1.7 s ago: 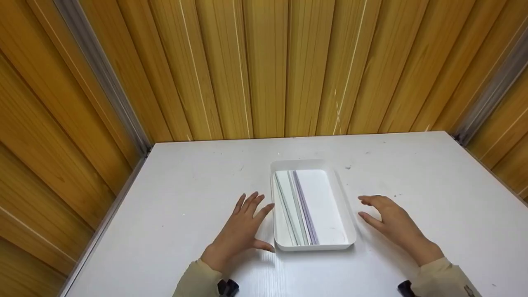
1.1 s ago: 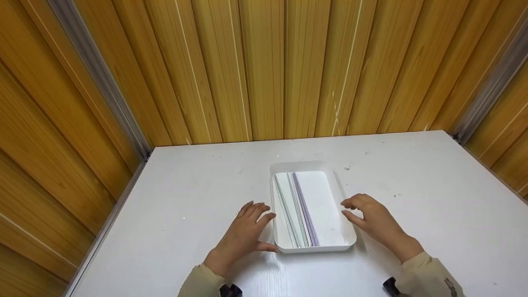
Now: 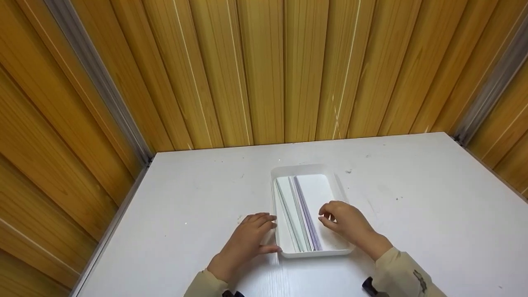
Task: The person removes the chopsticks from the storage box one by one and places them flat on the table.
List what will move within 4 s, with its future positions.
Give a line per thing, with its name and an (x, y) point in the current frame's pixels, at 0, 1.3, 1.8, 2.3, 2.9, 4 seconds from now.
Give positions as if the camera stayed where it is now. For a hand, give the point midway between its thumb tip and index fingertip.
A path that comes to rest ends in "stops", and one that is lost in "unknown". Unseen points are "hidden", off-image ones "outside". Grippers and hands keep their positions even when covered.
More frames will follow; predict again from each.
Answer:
purple chopstick: (308, 213) (308, 213) (308, 214) (311, 212) (314, 212) (334, 200)
right hand: (326, 220) (319, 229) (321, 231) (322, 230) (324, 228) (344, 215)

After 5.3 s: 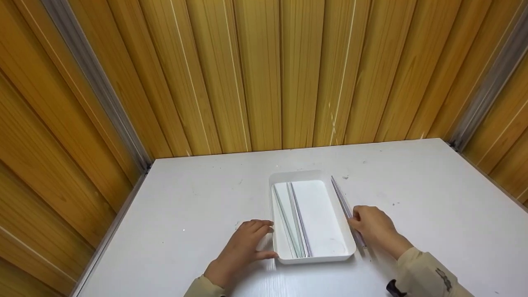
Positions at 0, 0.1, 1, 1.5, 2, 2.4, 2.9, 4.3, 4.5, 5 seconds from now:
right hand: (359, 226) (359, 227) (359, 234) (359, 234) (358, 234) (358, 234) (359, 230) (338, 222) (331, 223) (319, 230)

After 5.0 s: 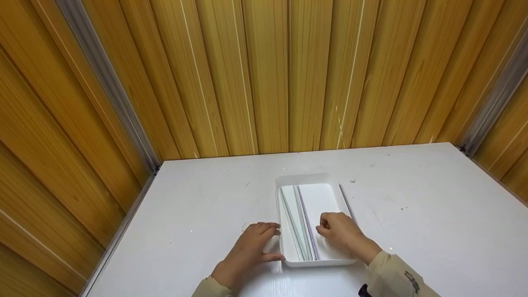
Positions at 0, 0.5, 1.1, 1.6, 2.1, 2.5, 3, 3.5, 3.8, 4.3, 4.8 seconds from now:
purple chopstick: (308, 222) (308, 222) (308, 222) (309, 222) (310, 222) (311, 222) (314, 220) (322, 217) (327, 214) (335, 212) (342, 212)
right hand: (326, 233) (320, 237) (319, 239) (320, 240) (320, 240) (320, 239) (324, 237) (332, 233) (336, 230) (344, 228) (352, 227)

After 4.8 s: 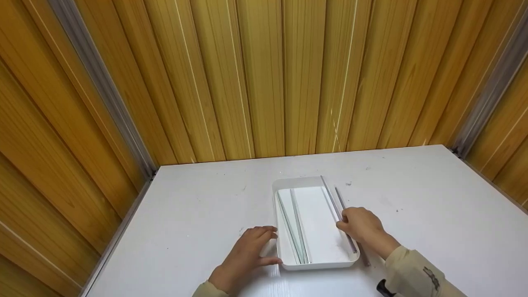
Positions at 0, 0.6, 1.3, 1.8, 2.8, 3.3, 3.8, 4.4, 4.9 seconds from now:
purple chopstick: (338, 214) (347, 216) (355, 222) stops
right hand: (348, 229) (358, 230) (364, 236) (366, 239) (366, 241) (366, 240) (367, 239) (366, 233) (358, 226)

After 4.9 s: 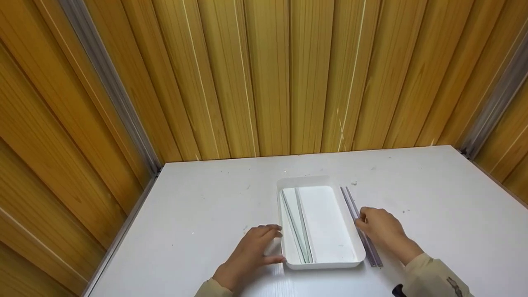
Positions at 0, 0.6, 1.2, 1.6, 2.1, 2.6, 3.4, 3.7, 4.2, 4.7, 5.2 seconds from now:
right hand: (363, 227) (352, 225) (341, 226) (335, 229) (328, 234) (322, 240) (318, 246) stops

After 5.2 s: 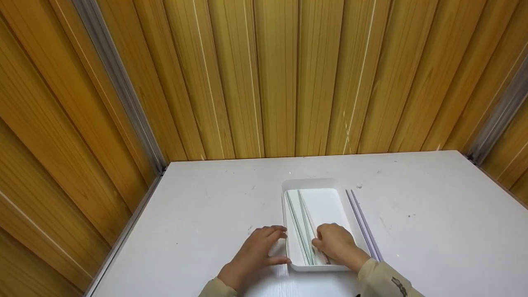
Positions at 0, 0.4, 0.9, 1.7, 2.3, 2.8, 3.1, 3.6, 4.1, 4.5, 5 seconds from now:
white chopstick: (314, 227) (315, 227) (321, 224) (339, 219) (351, 219) (360, 221) (364, 222) (371, 224) (375, 226) stops
right hand: (324, 246) (326, 245) (333, 241) (350, 236) (361, 234) (371, 235) (374, 237) (380, 239) (385, 242) (388, 245) (388, 248)

